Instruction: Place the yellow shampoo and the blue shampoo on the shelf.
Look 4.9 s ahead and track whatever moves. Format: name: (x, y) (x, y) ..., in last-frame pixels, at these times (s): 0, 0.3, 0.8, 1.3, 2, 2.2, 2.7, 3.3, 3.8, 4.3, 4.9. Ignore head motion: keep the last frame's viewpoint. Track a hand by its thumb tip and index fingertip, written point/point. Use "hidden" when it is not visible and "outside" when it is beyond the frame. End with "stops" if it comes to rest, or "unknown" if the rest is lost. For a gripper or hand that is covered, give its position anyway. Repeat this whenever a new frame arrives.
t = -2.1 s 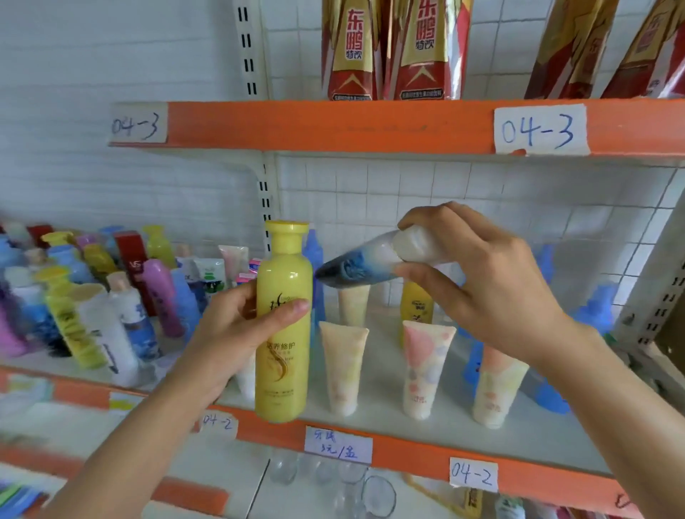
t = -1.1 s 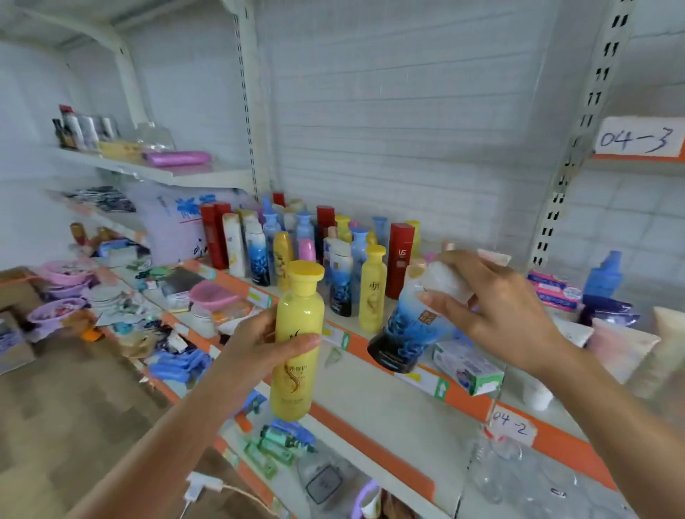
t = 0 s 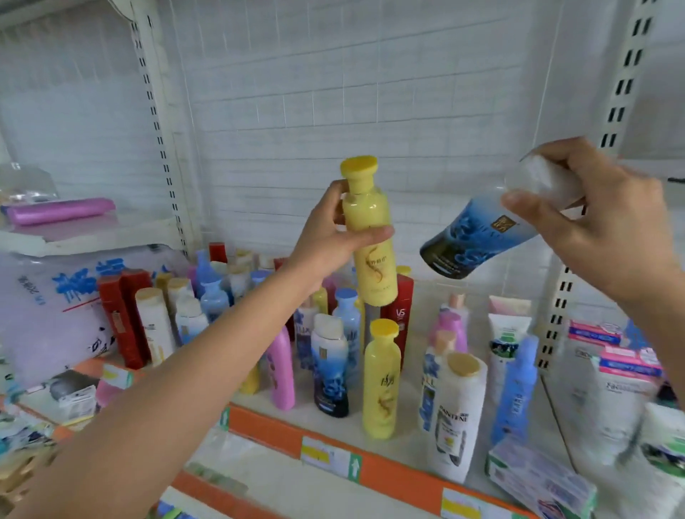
pale yellow shampoo bottle: (370, 235) (393, 273) (401, 311) (397, 315) (376, 340) stops
blue and white rose-print bottle: (495, 223) (532, 240) (494, 255) (471, 254) (388, 238) (353, 234) (302, 231) (301, 230) (281, 236) (263, 225) (210, 225)
left hand: (391, 231)/(368, 192) (411, 274)/(398, 232) (408, 333)/(405, 305) (403, 325)/(398, 305) (357, 280)/(360, 271) (332, 277)/(332, 267) (298, 278)/(303, 269) (300, 278)/(307, 269) (275, 279)/(280, 272) (220, 269)/(226, 263) (172, 268)/(178, 261)
right hand: (506, 190)/(529, 165) (546, 213)/(565, 186) (509, 229)/(536, 202) (482, 230)/(509, 206) (400, 218)/(423, 200) (366, 216)/(388, 198) (318, 214)/(341, 197) (314, 215)/(337, 198) (297, 219)/(319, 202) (281, 210)/(304, 193) (230, 208)/(253, 193)

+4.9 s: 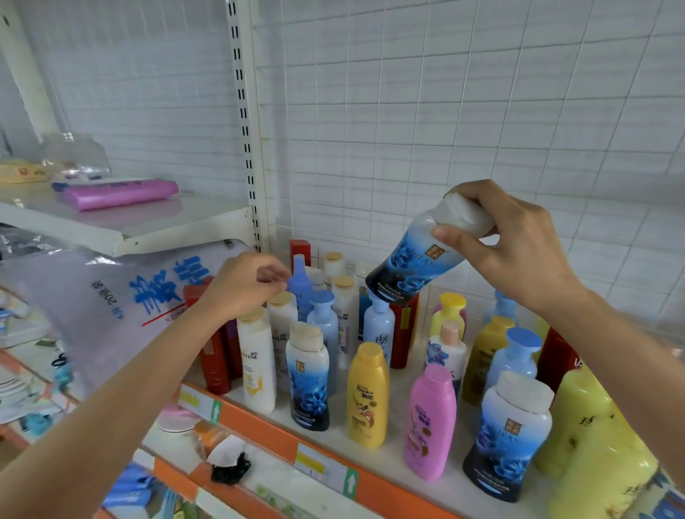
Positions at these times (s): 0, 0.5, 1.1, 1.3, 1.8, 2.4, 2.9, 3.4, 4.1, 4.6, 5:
blue and white rose-print bottle: (425, 251) (408, 266) (398, 227) (398, 216) (350, 297) (351, 306) stops
white Pantene bottle with gold cap: (345, 316) (345, 316) (346, 322) (345, 253) (268, 194) (254, 197) (287, 190) (345, 204) (341, 213) (316, 257) (314, 286)
blue and white rose-print bottle: (315, 283) (315, 283) (315, 283) (315, 283) (315, 283) (315, 283) (315, 283) (315, 283) (314, 281) (270, 207) (259, 201)
left hand: (288, 285)/(294, 275) (313, 288)/(314, 275) (359, 289)/(348, 278) (348, 222)/(338, 215) (262, 166)/(248, 154) (249, 163)/(239, 154) (296, 162)/(286, 146) (320, 244)/(311, 242) (324, 267)/(317, 263) (276, 166)/(275, 165) (262, 157)/(258, 153)
right hand: (439, 224)/(449, 197) (408, 234)/(424, 212) (399, 196)/(417, 175) (397, 186)/(414, 165) (332, 274)/(340, 256) (330, 297)/(336, 278) (282, 194)/(292, 158) (340, 188)/(357, 160) (340, 197)/(360, 172) (311, 248)/(322, 228) (310, 278)/(317, 263)

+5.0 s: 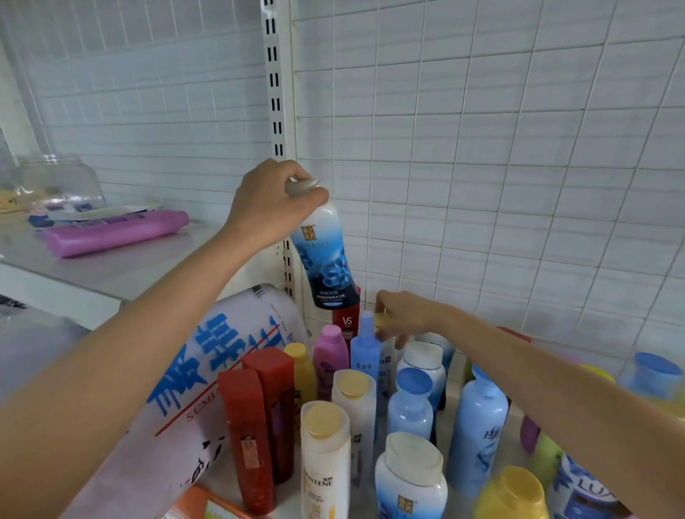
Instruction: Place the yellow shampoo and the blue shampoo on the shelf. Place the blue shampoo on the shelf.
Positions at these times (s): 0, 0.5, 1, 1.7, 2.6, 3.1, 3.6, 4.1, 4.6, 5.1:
white Pantene bottle with gold cap: (384, 353) (393, 340) stops
blue and white rose-print bottle: (322, 248) (345, 236) (381, 243) (427, 385) (420, 410) stops
light blue shampoo bottle: (411, 407) (411, 407) (412, 408) (526, 426) (521, 436) (585, 437) outside hidden hidden hidden
light blue shampoo bottle: (477, 431) (477, 431) (477, 431) (477, 431) (477, 431) (480, 427) (613, 276) hidden hidden hidden
left hand: (325, 187)/(315, 181) (346, 165)/(333, 164) (387, 160)/(372, 164) (464, 339)/(444, 318) (474, 384)/(450, 360) (505, 384)/(508, 373) (613, 180)/(584, 160) unknown
right hand: (373, 339)/(376, 316) (397, 318)/(394, 301) (403, 413)/(394, 375) (531, 402)/(516, 368) (510, 418)/(503, 379) (595, 410)/(586, 364) outside unknown

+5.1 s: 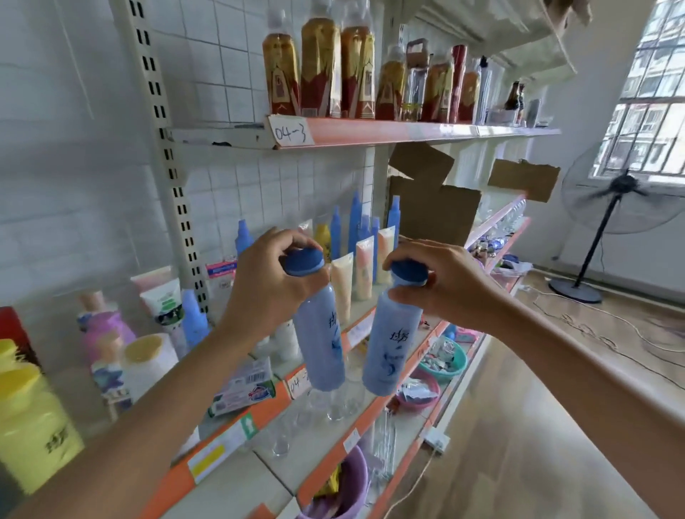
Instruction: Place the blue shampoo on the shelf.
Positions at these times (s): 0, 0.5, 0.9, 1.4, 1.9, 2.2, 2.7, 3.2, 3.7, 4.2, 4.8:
light blue shampoo bottle: (394, 330) (347, 349) (238, 472) (38, 514) outside outside outside stops
light blue shampoo bottle: (317, 321) (312, 367) outside outside outside outside outside outside outside outside outside
left hand: (333, 267)/(322, 253) (326, 308)/(312, 287) (178, 461)/(158, 432) outside outside outside outside outside outside outside outside
right hand: (391, 292)/(385, 267) (333, 315)/(318, 292) (220, 440)/(192, 419) outside outside outside outside outside outside outside outside

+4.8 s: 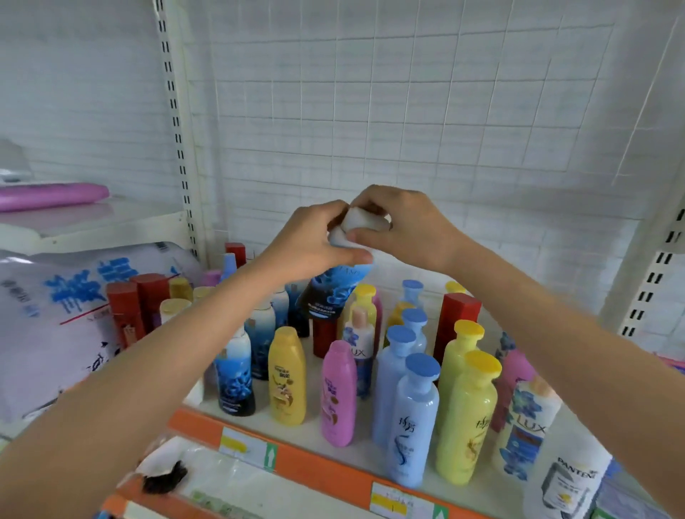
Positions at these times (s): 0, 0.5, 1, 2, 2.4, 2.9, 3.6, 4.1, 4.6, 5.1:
blue and white rose-print bottle: (260, 334) (260, 334) (252, 319) (259, 308) stops
blue and white rose-print bottle: (342, 268) (258, 227) (227, 226) (243, 310) (251, 330) stops
golden yellow Rejoice bottle: (398, 318) (398, 318) (398, 318) (398, 318) (398, 318) (398, 318) (398, 318) (390, 334) (396, 297) (355, 228)
left hand: (373, 258)/(355, 233) (273, 209)/(257, 187) (237, 199)/(225, 182) (251, 305)/(247, 286) (252, 319)/(246, 314) (297, 305)/(298, 297) (367, 316)/(377, 315) (359, 315)/(369, 301) (336, 282)/(340, 280) (296, 252)/(300, 255)
right hand: (349, 229)/(349, 210) (293, 244)/(289, 223) (251, 305)/(272, 302) (294, 279)/(288, 272) (325, 283)/(322, 279) (354, 289)/(350, 286) (403, 318)/(406, 309) (396, 305)/(401, 303) (399, 275)/(412, 271) (357, 193)/(366, 186)

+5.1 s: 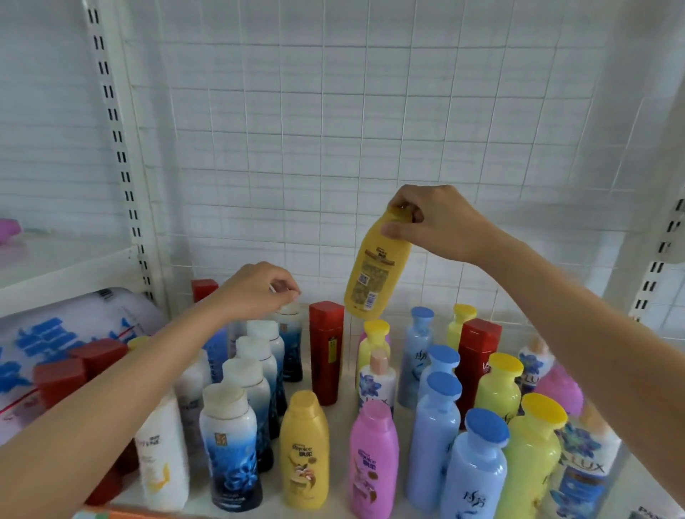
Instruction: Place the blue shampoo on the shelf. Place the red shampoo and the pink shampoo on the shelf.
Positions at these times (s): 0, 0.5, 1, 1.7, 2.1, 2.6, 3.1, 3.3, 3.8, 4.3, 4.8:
golden yellow Rejoice bottle: (379, 263) (320, 357) (321, 379) stops
red VS shampoo bottle with yellow sticker: (326, 351) (326, 351) (326, 351) (333, 337) (324, 329) (327, 249) (202, 222) (144, 226) (84, 237) (67, 252) (63, 265)
red VS shampoo bottle: (476, 358) (476, 358) (476, 358) (472, 361) (474, 352) (443, 256) (265, 236) (195, 236) (148, 244) (162, 294) (161, 303)
left hand: (299, 293)/(302, 296) (240, 316)/(245, 311) (304, 314)/(306, 295) (348, 331)/(341, 312) (338, 335)/(330, 312) (335, 238)/(325, 206) (208, 211)/(190, 174) (147, 217)/(126, 179) (87, 228)/(65, 192) (72, 243)/(54, 209) (66, 255)/(52, 221)
right hand: (382, 223)/(387, 213) (309, 334)/(324, 326) (311, 363)/(311, 343) (466, 326)/(462, 307) (467, 335)/(463, 312) (430, 235)/(427, 206) (294, 218)/(291, 181) (243, 221)/(241, 184) (193, 233)/(198, 204) (173, 293)/(193, 278) (171, 308)/(196, 296)

